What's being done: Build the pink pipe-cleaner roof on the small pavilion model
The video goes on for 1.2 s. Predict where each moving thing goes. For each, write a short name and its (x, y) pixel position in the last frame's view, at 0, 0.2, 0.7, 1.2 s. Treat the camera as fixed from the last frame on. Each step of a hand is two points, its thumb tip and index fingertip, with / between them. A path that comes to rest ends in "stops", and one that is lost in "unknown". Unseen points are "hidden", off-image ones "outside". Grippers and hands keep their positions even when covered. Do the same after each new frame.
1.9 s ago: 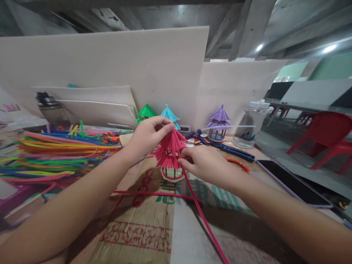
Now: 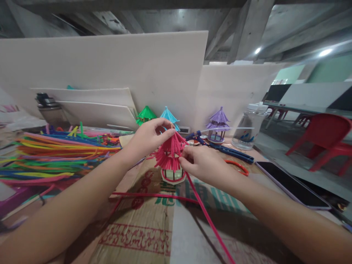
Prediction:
right hand: (182, 159)/(188, 166) (181, 158)/(186, 165) (179, 156)/(184, 163) (178, 156)/(183, 160)

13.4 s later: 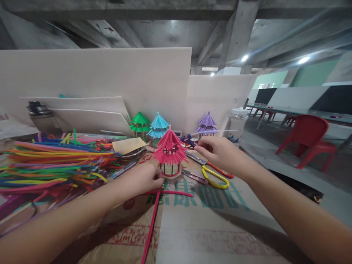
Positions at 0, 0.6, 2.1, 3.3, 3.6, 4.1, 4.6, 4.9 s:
pink pipe-cleaner pavilion model: (170, 153) (170, 153) (170, 154) (163, 148) (164, 149) (164, 149) (158, 147) (165, 152)
long pink pipe cleaner: (153, 219) (202, 182) (205, 195) stops
left hand: (161, 180)/(156, 184) (193, 123)/(185, 137) (170, 124)/(169, 125) (165, 121)/(164, 125) (166, 121)/(164, 125) (164, 121)/(164, 125) (162, 121)/(159, 124) (169, 125)/(166, 128)
right hand: (195, 147)/(201, 154) (198, 139)/(196, 150) (195, 152)/(197, 159) (195, 159)/(193, 161) stops

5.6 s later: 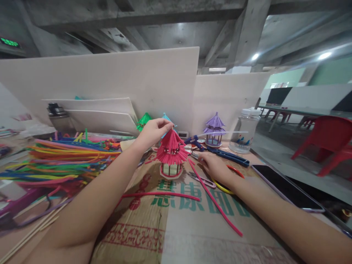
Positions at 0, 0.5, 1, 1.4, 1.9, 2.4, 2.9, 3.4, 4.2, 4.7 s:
pink pipe-cleaner pavilion model: (172, 153) (167, 149) (174, 151) (165, 148) (171, 151) (171, 152) (170, 152) (171, 153) stops
left hand: (175, 124)/(172, 129) (169, 116)/(168, 121) (174, 118)/(173, 122) (164, 116)/(165, 120) (171, 122)/(173, 126) (174, 125)/(173, 128) (172, 121)/(172, 124) (174, 124)/(172, 128) stops
right hand: (201, 161)/(199, 163) (187, 160)/(187, 159) (187, 158)/(186, 165) (203, 144)/(205, 152) (228, 142)/(229, 149) (219, 154)/(222, 158) (219, 151)/(222, 156) (217, 149)/(221, 154) (192, 170)/(198, 173) unknown

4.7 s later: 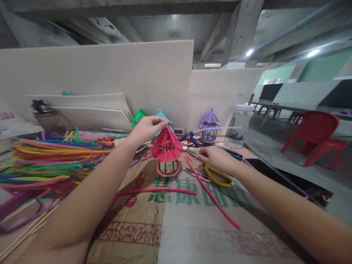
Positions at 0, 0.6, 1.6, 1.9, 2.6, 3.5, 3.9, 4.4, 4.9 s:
blue hot glue gun: (190, 137) (190, 137) (188, 136) (193, 130) (199, 127) (192, 133) stops

